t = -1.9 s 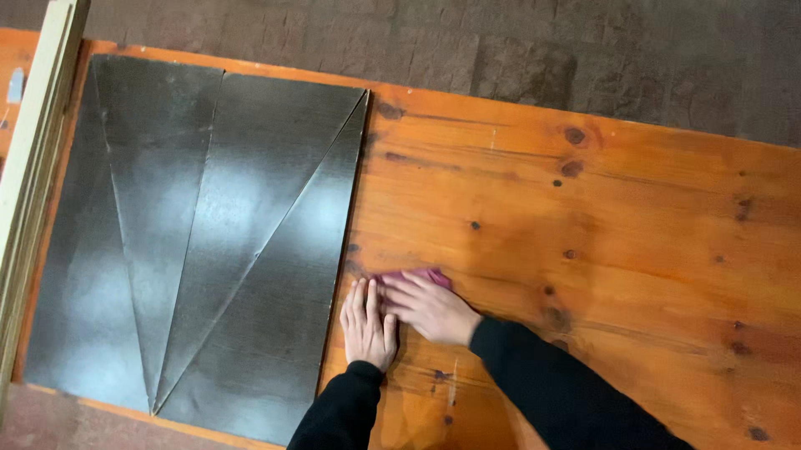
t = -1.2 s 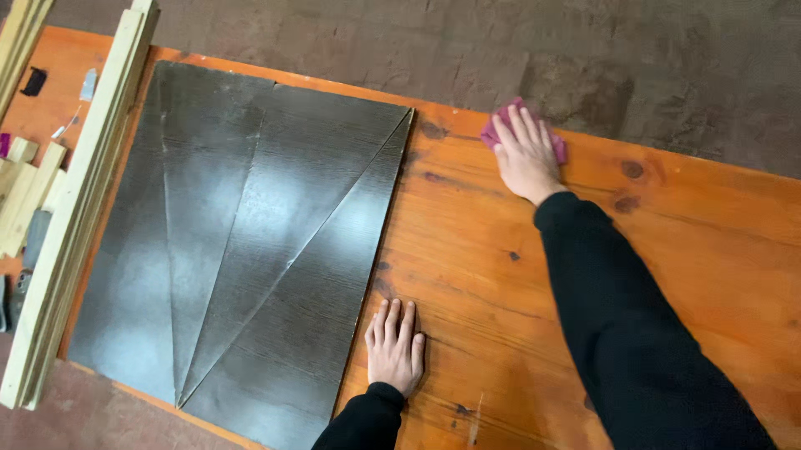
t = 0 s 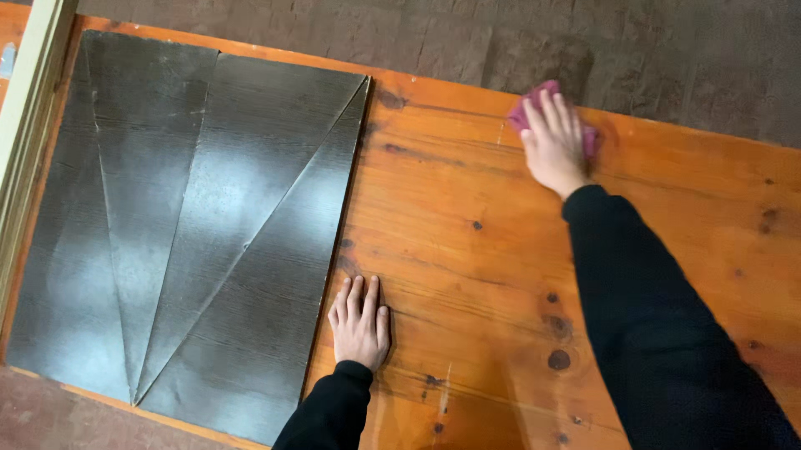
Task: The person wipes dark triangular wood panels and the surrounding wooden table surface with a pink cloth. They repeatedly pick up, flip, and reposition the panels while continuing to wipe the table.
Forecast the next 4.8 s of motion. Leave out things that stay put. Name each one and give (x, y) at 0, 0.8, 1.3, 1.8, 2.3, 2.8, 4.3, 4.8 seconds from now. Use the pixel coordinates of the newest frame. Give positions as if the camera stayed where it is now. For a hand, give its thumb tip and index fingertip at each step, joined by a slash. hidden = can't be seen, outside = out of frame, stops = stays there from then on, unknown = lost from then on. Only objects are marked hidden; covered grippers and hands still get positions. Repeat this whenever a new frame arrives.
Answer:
pink cloth: (552, 122) (552, 386) outside (617, 411) outside (649, 278) (591, 282) (650, 141)
left hand: (384, 308)/(374, 279) (390, 307)/(379, 278) (395, 315)/(380, 280) (431, 374)/(420, 338) (487, 342)/(474, 310) (541, 338)/(534, 300) (530, 333)/(522, 295) (530, 335)/(523, 297)
right hand: (524, 128)/(527, 97) (517, 402)/(511, 370) outside (580, 408)/(590, 379) outside/(532, 443) (612, 288)/(616, 258) (570, 304)/(552, 277) (615, 150)/(621, 126)

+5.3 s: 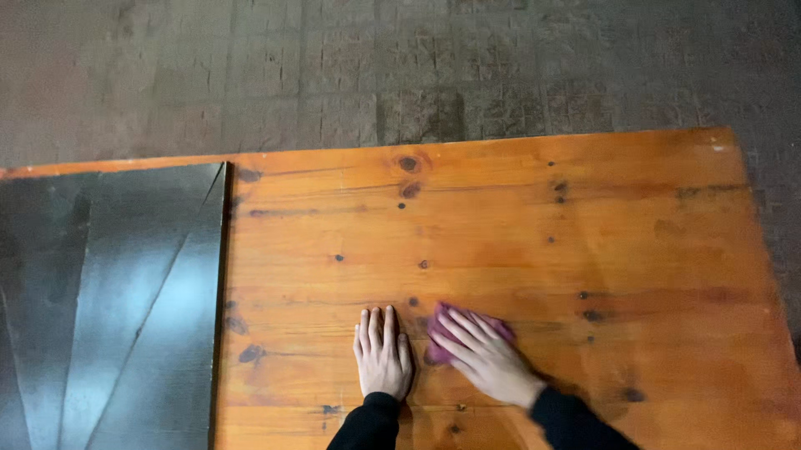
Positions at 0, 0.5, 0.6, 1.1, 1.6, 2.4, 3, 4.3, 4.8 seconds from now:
pink cloth: (467, 333) (460, 348) (444, 390) outside outside (569, 288) (592, 289) (584, 145) (511, 269)
left hand: (402, 336)/(389, 307) (399, 334)/(390, 309) (396, 337)/(390, 310) outside/(434, 424) outside/(428, 425) (489, 341)/(478, 310) (490, 341)/(474, 308) (492, 340)/(475, 307) (486, 341)/(467, 309)
right hand: (449, 355)/(434, 326) (437, 371)/(429, 344) (420, 419)/(410, 387) outside outside (542, 306)/(537, 278) (571, 307)/(560, 281) (560, 158)/(554, 133) (504, 293)/(477, 266)

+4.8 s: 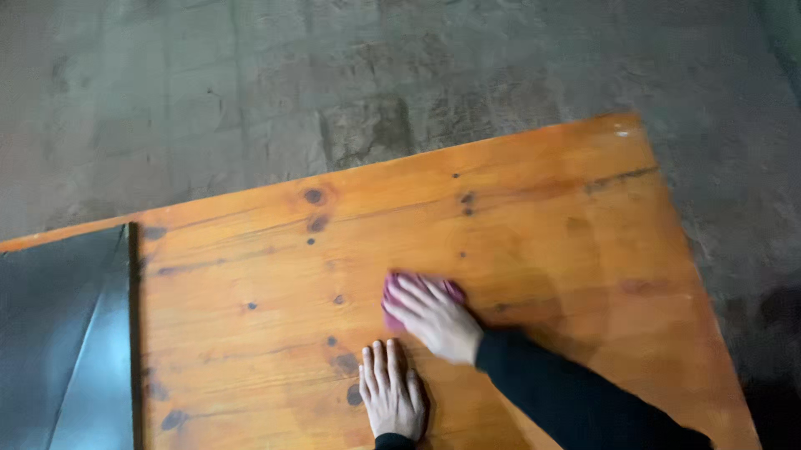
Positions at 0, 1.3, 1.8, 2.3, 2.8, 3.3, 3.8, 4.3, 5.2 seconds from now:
pink cloth: (421, 299) (577, 388) outside (576, 415) outside outside (550, 392) (580, 423) hidden
left hand: (411, 373)/(389, 343) (421, 404)/(408, 373) outside outside outside outside outside outside outside
right hand: (415, 325)/(385, 302) (559, 446)/(557, 410) outside outside outside outside outside outside outside

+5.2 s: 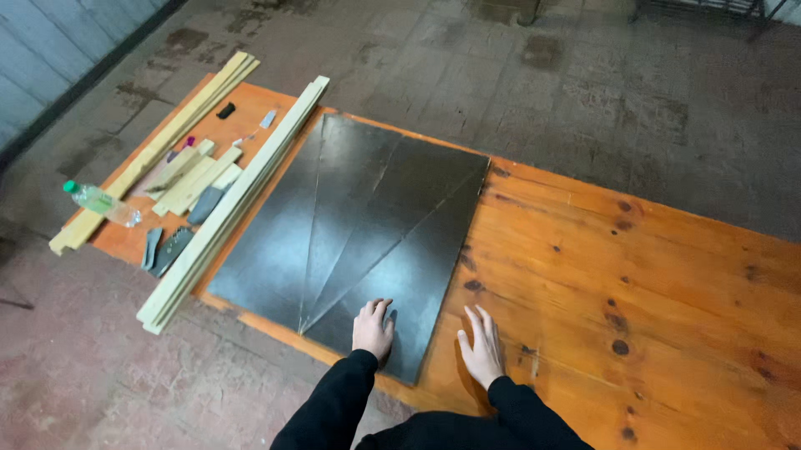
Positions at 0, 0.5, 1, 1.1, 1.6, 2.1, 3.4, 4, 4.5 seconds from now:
dark triangular wood panel: (400, 291) (404, 298) (409, 304) (412, 306) (416, 309) (441, 312) (510, 363) (559, 399) (583, 385)
left hand: (390, 319)/(391, 300) (405, 306)/(393, 273) (398, 300)/(387, 267) (397, 301)/(383, 267) (397, 276)/(391, 267) (436, 271)/(444, 272) (455, 331)/(461, 339) (509, 378)/(505, 362) (529, 377)/(533, 361)
right hand: (461, 331)/(466, 308) (432, 311)/(435, 289) (436, 308)/(448, 296) (434, 309)/(451, 299) (435, 312)/(455, 299) (463, 267)/(470, 292) (560, 341)/(568, 327) (627, 375)/(627, 364) (646, 358)/(641, 347)

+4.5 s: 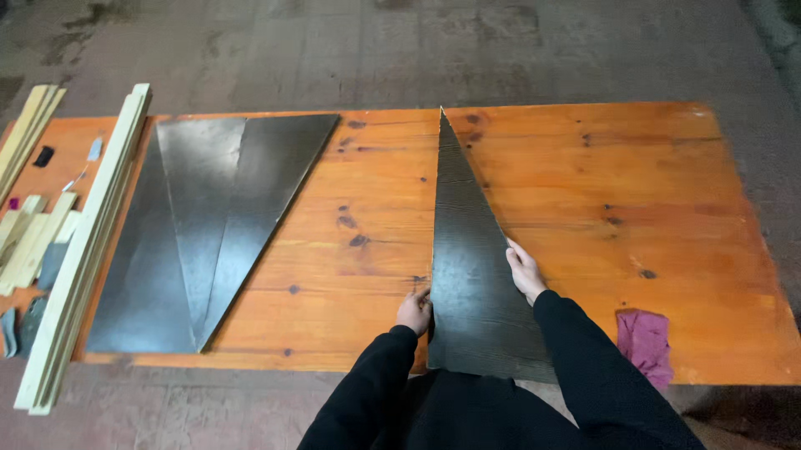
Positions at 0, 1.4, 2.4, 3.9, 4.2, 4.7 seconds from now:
left hand: (430, 301)/(431, 287) (425, 311)/(423, 284) (423, 311)/(422, 283) (419, 343)/(416, 308) stops
right hand: (507, 246)/(505, 238) (483, 256)/(490, 244) (483, 264)/(494, 251) (505, 307)/(509, 287) stops

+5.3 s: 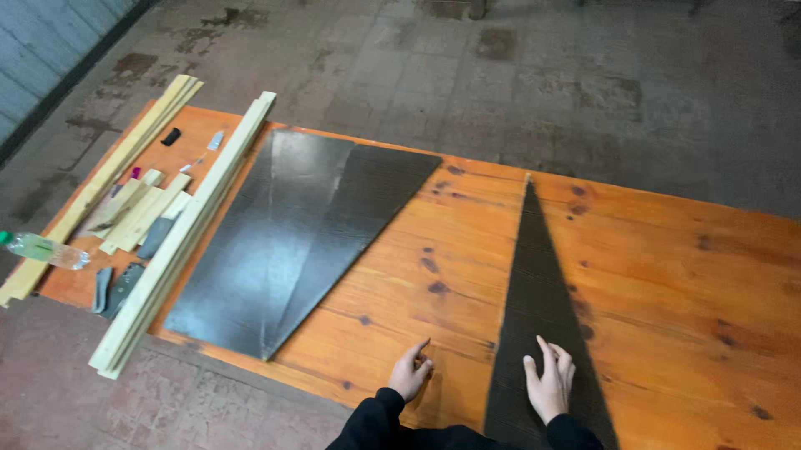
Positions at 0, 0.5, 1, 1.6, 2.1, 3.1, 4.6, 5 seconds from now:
dark triangular wood panel: (354, 220) (354, 220) (352, 222) (353, 225) (360, 228) (402, 204) (653, 219) (635, 256)
left hand: (430, 358)/(430, 335) (331, 273)/(337, 264) (350, 251)/(343, 223) (350, 261)/(342, 231) (352, 240)/(327, 229) (363, 249)/(368, 239) (606, 254)/(585, 254) (592, 286)/(577, 262)
right hand: (526, 357)/(537, 334) (416, 290)/(425, 271) (359, 248)/(373, 220) (351, 262)/(370, 230) (355, 235)/(390, 234) (378, 218)/(404, 219) (711, 261)/(727, 241) (686, 266)/(694, 253)

